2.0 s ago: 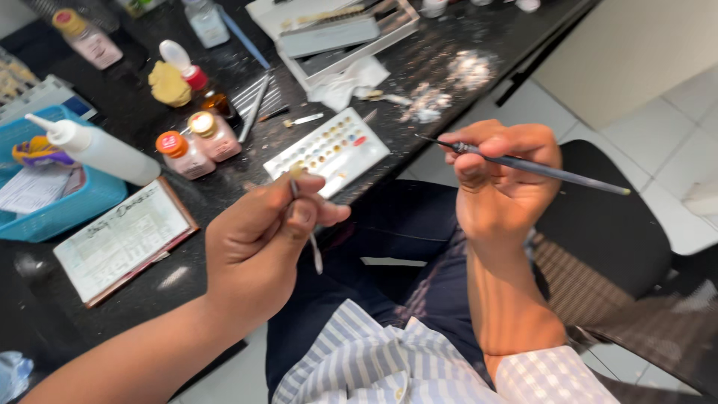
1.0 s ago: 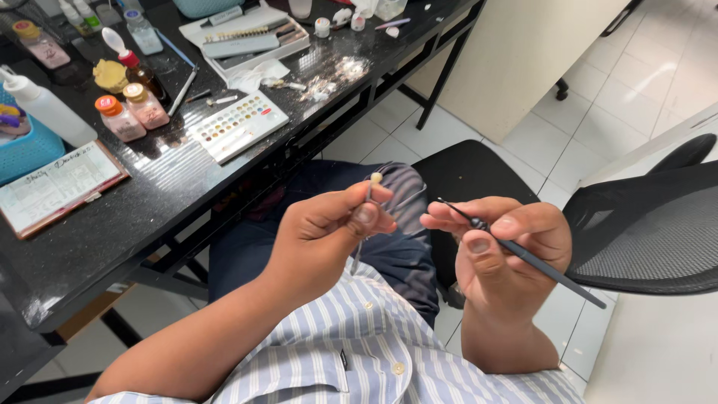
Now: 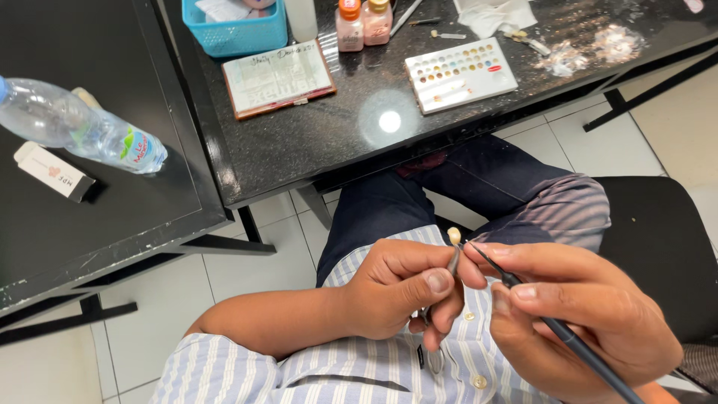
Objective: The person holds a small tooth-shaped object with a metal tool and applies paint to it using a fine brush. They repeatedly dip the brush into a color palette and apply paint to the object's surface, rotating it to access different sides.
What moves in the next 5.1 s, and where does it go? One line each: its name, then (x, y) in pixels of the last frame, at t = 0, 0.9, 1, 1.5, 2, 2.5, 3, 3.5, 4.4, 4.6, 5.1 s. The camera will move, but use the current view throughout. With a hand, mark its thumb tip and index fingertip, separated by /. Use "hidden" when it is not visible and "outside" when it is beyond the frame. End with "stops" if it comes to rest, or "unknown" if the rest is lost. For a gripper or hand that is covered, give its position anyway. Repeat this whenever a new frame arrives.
fine blue-gray paintbrush: (561, 331) (525, 325) (527, 328) (533, 332) (532, 330) (525, 322) stops
metal locking forceps: (442, 290) (429, 282) (429, 283) (434, 286) (438, 283) (439, 282) (442, 282) (441, 280) (415, 287) (417, 290) (420, 292)
small ivory tooth crown: (454, 236) (439, 235) (439, 237) (444, 240) (450, 237) (453, 234) (456, 235) (455, 235) (439, 230) (442, 237) (447, 239)
left hand: (440, 272)/(472, 289) (425, 268)/(456, 287) (426, 269)/(457, 288) (430, 273)/(460, 289) (436, 272)/(467, 281) (439, 269)/(469, 276) (442, 269)/(473, 276) (441, 269)/(475, 265) (416, 266)/(444, 295) (416, 270)/(446, 299) (423, 272)/(453, 301)
right hand: (485, 295)/(523, 273) (491, 323)/(486, 285) (497, 320)/(488, 285) (491, 327)/(493, 289) (483, 330)/(478, 281) (479, 317)/(465, 273) (472, 299)/(496, 277) (471, 301)/(497, 282) (473, 290)/(501, 273) stops

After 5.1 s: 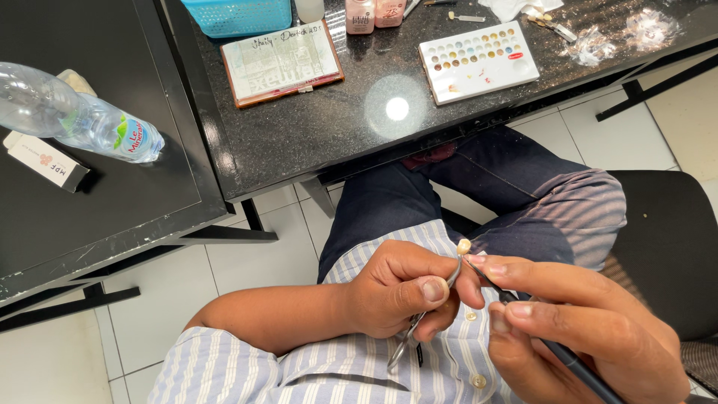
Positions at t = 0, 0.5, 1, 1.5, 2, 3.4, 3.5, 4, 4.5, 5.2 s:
fine blue-gray paintbrush: (556, 349) (562, 345) (565, 350) (575, 351) (583, 350) (599, 359) (599, 363) (593, 357) (585, 359) (548, 360)
metal locking forceps: (433, 302) (438, 303) (440, 306) (442, 307) (447, 311) (462, 306) (462, 305) (464, 298) (463, 283) (462, 276)
small ivory tooth crown: (463, 246) (470, 247) (472, 252) (475, 256) (480, 263) (486, 272) (486, 270) (485, 264) (477, 251) (475, 246)
left hand: (437, 282)/(468, 311) (444, 283)/(473, 306) (448, 288)/(476, 308) (450, 293)/(480, 311) (454, 296)/(482, 314) (464, 309)/(493, 306) (465, 307)/(491, 307) (469, 296)/(494, 291) (473, 285)/(495, 251) (469, 278)/(488, 247)
right hand: (496, 311)/(523, 296) (499, 310)/(530, 289) (501, 320)/(530, 301) (514, 322)/(537, 308) (525, 318)/(552, 303) (543, 323)/(562, 313) (541, 328)/(560, 318) (535, 321)/(559, 310) (518, 322)/(552, 314) (485, 319)/(518, 306)

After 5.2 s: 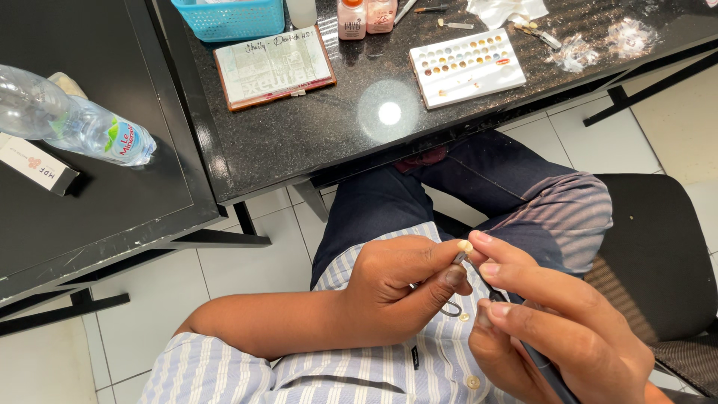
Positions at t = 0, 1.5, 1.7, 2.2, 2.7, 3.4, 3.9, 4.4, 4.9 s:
fine blue-gray paintbrush: (534, 355) (549, 341) (549, 344) (557, 354) (559, 353) (612, 360) (608, 350) (610, 350) (617, 340)
metal locking forceps: (452, 275) (422, 295) (423, 300) (430, 301) (433, 302) (459, 307) stops
small ivory tooth crown: (464, 246) (457, 243) (458, 249) (463, 252) (468, 255) (486, 293) stops
left hand: (458, 277)/(477, 247) (425, 275)/(452, 308) (426, 281)/(448, 314) (433, 285)/(461, 311) (439, 288)/(466, 313) (444, 316)/(484, 294) (441, 314)/(483, 294) (441, 315)/(480, 293) (443, 319)/(480, 304)
right hand: (473, 317)/(505, 303) (482, 308)/(515, 296) (482, 310)/(515, 296) (489, 315)/(520, 302) (492, 318)/(524, 309) (561, 337)/(571, 316) (556, 336)/(563, 323) (559, 342)/(563, 328) (561, 322)/(566, 314)

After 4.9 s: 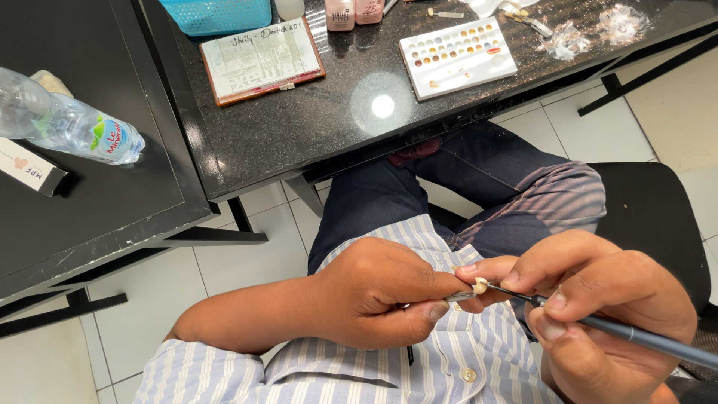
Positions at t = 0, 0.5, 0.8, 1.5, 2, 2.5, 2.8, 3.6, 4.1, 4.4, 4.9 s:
fine blue-gray paintbrush: (606, 325) (607, 316) (610, 310) (606, 305) (606, 300) (579, 345) (560, 341) (565, 343) stops
metal locking forceps: (452, 299) (451, 297) (453, 298) (452, 299) (452, 299) (417, 296) (416, 297) (418, 300) (427, 297) (429, 295) (432, 288)
small ivory tooth crown: (480, 285) (479, 285) (480, 285) (480, 286) (480, 286) (455, 244) (454, 246) (456, 250) (458, 252) (459, 251) (459, 245)
left hand: (435, 310)/(471, 295) (434, 308)/(473, 293) (434, 308)/(468, 298) (435, 308)/(471, 298) (432, 308)/(470, 298) (421, 277)/(452, 311) (419, 280)/(450, 313) (421, 280)/(450, 313) (426, 285)/(455, 313) (429, 285)/(459, 308) (432, 282)/(464, 295)
right hand: (551, 310)/(556, 301) (554, 304)/(556, 295) (562, 295)/(564, 286) (558, 293)/(561, 284) (564, 289)/(567, 290) (535, 324)/(544, 305) (483, 309)/(511, 287) (492, 301)/(526, 289) (497, 310)/(527, 303) (494, 309)/(529, 303) (470, 304)/(492, 279)

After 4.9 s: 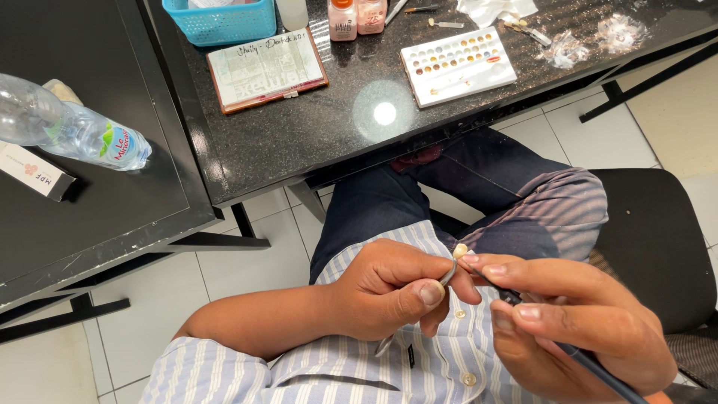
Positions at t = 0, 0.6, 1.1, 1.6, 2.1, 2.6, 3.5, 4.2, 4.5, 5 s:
fine blue-gray paintbrush: (567, 349) (565, 340) (556, 340) (549, 334) (541, 332) (541, 328) (593, 328) (506, 299) (498, 298) (500, 300)
metal locking forceps: (433, 293) (437, 287) (442, 277) (445, 272) (445, 266) (444, 262) (441, 266) (384, 261) (380, 259) (388, 260)
small ivory tooth crown: (460, 250) (462, 246) (460, 241) (461, 238) (460, 234) (457, 229) (466, 235) (402, 240) (399, 238) (408, 238)
left hand: (434, 287)/(465, 300) (436, 282)/(469, 273) (449, 278)/(475, 260) (450, 276)/(471, 239) (450, 268)/(469, 234) (447, 266)/(466, 233) (438, 258)/(453, 293) (378, 257)/(398, 286) (374, 254)/(396, 283) (383, 256)/(405, 282)
right hand: (471, 308)/(492, 283) (493, 308)/(523, 297) (489, 306)/(519, 294) (481, 297)/(515, 288) (480, 292)/(510, 282) (485, 298)/(513, 285) (536, 295)/(554, 285) (447, 279)/(458, 270) (439, 280)/(454, 271) (439, 280)/(459, 266)

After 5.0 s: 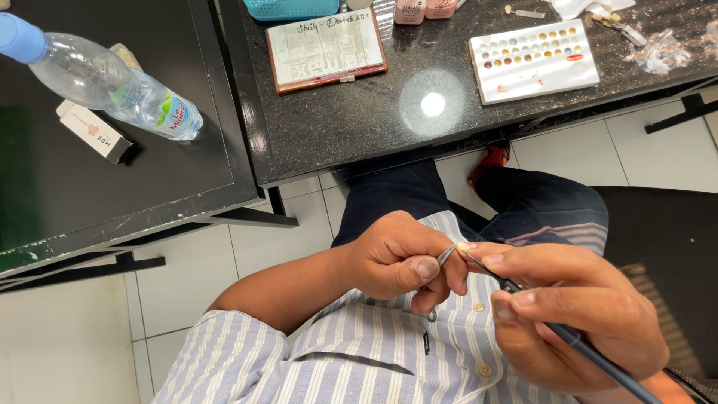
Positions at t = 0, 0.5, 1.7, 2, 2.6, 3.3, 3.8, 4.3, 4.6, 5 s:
fine blue-gray paintbrush: (568, 334) (577, 330) (604, 337) (609, 344) (616, 339) outside (688, 82) (667, 63) (652, 86) outside
metal locking forceps: (436, 267) (441, 265) (445, 266) (446, 267) (451, 261) (514, 158) (528, 74) (534, 73) (536, 73) (528, 82)
small ivory tooth crown: (461, 248) (466, 247) (470, 246) (471, 248) (475, 241) (537, 102) (552, 43) (562, 55) (564, 56) (569, 40)
left hand: (434, 264)/(451, 293) (437, 264)/(455, 290) (443, 266)/(459, 292) (445, 267)/(460, 293) (451, 261)/(466, 284) (514, 137)/(532, 155) (532, 63)/(541, 85) (540, 68)/(551, 76) (540, 68)/(553, 77) (538, 57)/(552, 88)
right hand: (494, 299)/(523, 290) (506, 299)/(533, 286) (521, 298)/(539, 287) (517, 300)/(541, 291) (524, 288)/(543, 280) (637, 136)/(657, 132) (634, 53)/(659, 45) (616, 46)/(654, 37) (599, 71)/(637, 60) (674, 86)/(652, 71)

